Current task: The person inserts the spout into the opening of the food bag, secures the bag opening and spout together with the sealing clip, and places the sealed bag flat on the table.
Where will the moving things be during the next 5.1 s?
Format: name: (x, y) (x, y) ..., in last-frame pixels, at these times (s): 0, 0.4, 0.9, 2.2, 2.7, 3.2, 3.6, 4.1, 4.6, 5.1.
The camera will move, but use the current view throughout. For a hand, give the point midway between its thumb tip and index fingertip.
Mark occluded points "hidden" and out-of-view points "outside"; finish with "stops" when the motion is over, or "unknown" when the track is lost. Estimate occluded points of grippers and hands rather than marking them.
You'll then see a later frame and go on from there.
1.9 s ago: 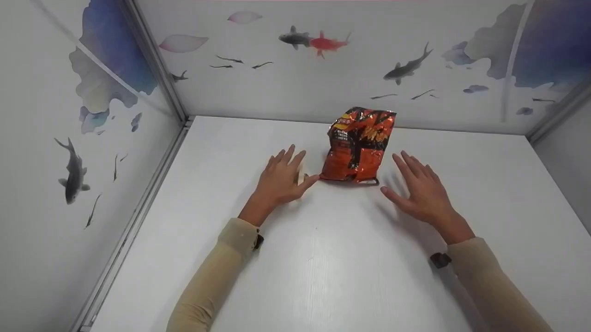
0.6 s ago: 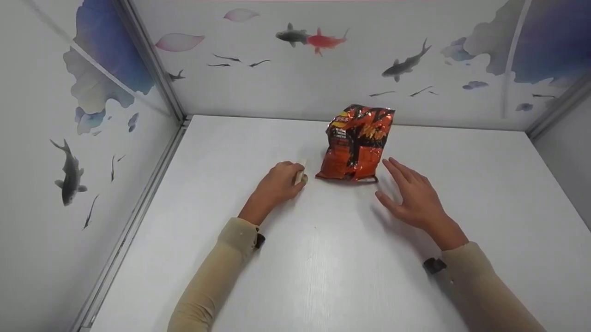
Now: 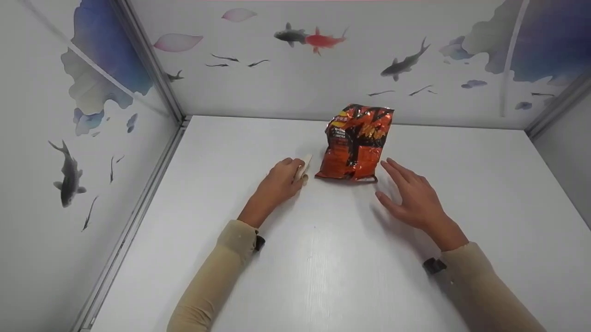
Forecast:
cream sealing clip: (304, 169) (312, 164) (328, 171) (347, 191) (345, 190) (347, 190) (347, 190) (348, 188) (348, 189) (341, 188)
left hand: (309, 174) (315, 170) (330, 177) (345, 196) (346, 190) (347, 189) (347, 190) (347, 188) (346, 188) (342, 184)
right hand: (383, 179) (381, 178) (376, 180) (362, 187) (365, 187) (362, 190) (361, 190) (361, 187) (362, 189) (361, 197)

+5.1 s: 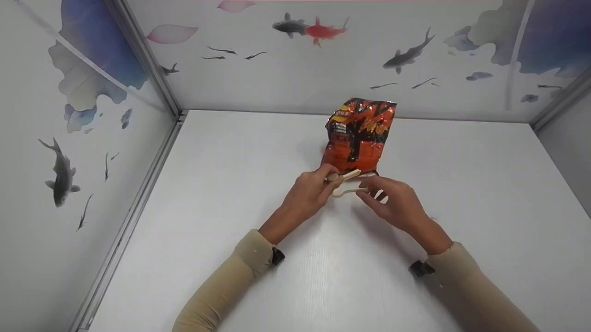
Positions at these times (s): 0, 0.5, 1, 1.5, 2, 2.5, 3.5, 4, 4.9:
cream sealing clip: (342, 185) (337, 187) (337, 192) (333, 203) stops
cream capped spout: (331, 178) (331, 176) (333, 177) (334, 177) (335, 177) (335, 177) (331, 171) (332, 158) (332, 154)
left hand: (344, 180) (342, 179) (344, 179) (345, 179) (345, 180) (345, 180) (341, 174) (342, 160) (342, 152)
right hand: (362, 194) (361, 201) (358, 207) (357, 215) (358, 217) (357, 214) (372, 147) (374, 133) (379, 108)

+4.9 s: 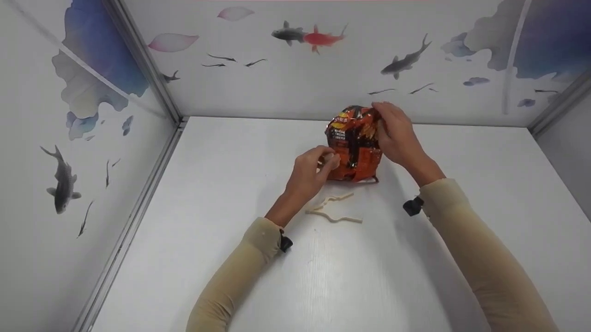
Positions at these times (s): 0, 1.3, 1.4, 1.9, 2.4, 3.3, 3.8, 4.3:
orange snack bag: (356, 145) (355, 155) (356, 155) (357, 157) (357, 159) (354, 159) stops
cream capped spout: (331, 160) (323, 138) (324, 137) (330, 134) (339, 135) stops
left hand: (341, 157) (328, 135) (328, 134) (335, 130) (341, 131) (349, 132) stops
right hand: (378, 114) (378, 128) (379, 129) (380, 132) (379, 133) (375, 132) (355, 135) (354, 138)

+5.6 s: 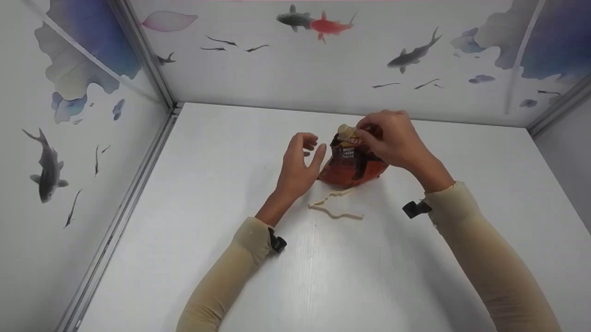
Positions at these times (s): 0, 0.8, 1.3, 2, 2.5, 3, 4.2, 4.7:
cream sealing clip: (331, 206) (331, 206) (332, 206) (332, 203) (327, 180) (311, 166) (326, 157) (331, 153)
left hand: (327, 144) (331, 207) (327, 209) (323, 201) (311, 184) (298, 174) (312, 168) (318, 163)

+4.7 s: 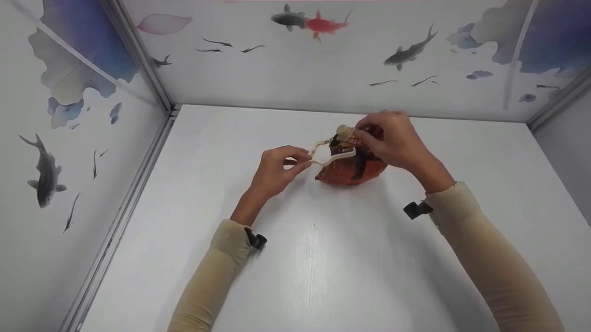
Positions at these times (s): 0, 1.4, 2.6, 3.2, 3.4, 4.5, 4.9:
cream sealing clip: (328, 152) (335, 146) (339, 147) (341, 146) (341, 146) (349, 142) (351, 139)
left hand: (315, 163) (326, 149) (334, 146) (336, 149) (335, 149) (337, 144) (348, 138)

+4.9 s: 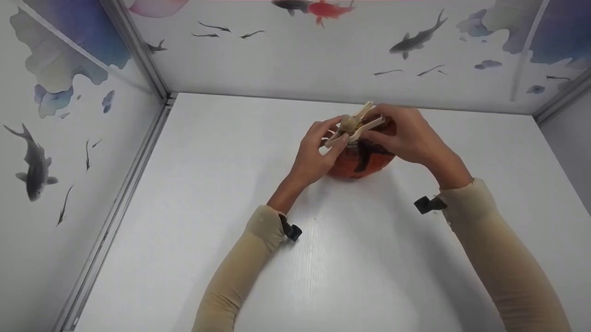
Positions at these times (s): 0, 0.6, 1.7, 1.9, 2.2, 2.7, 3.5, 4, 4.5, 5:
right hand: (366, 132) (372, 126) (373, 122) (374, 123) (373, 119) stops

